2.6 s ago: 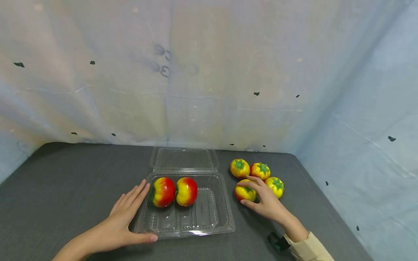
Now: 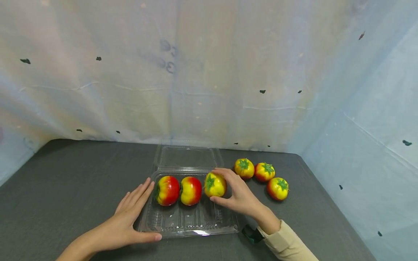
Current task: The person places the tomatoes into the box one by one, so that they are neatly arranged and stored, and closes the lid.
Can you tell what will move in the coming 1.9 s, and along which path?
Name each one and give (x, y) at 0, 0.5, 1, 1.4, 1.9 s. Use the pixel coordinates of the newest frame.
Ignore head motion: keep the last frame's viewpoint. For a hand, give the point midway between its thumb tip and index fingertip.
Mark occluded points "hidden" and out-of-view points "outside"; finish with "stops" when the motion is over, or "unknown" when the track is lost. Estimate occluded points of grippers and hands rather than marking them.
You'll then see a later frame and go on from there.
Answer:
right hand: (209, 186) (203, 192) (202, 193) (207, 188) (221, 176)

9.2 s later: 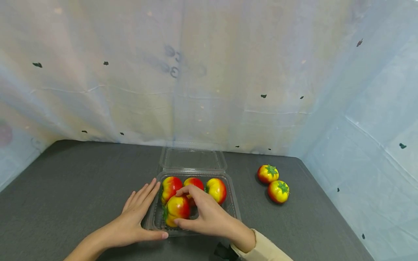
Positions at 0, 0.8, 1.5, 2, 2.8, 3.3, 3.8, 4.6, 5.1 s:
right hand: (172, 209) (163, 216) (167, 214) (185, 206) (208, 199) (216, 197) (225, 194) (245, 189) (255, 190)

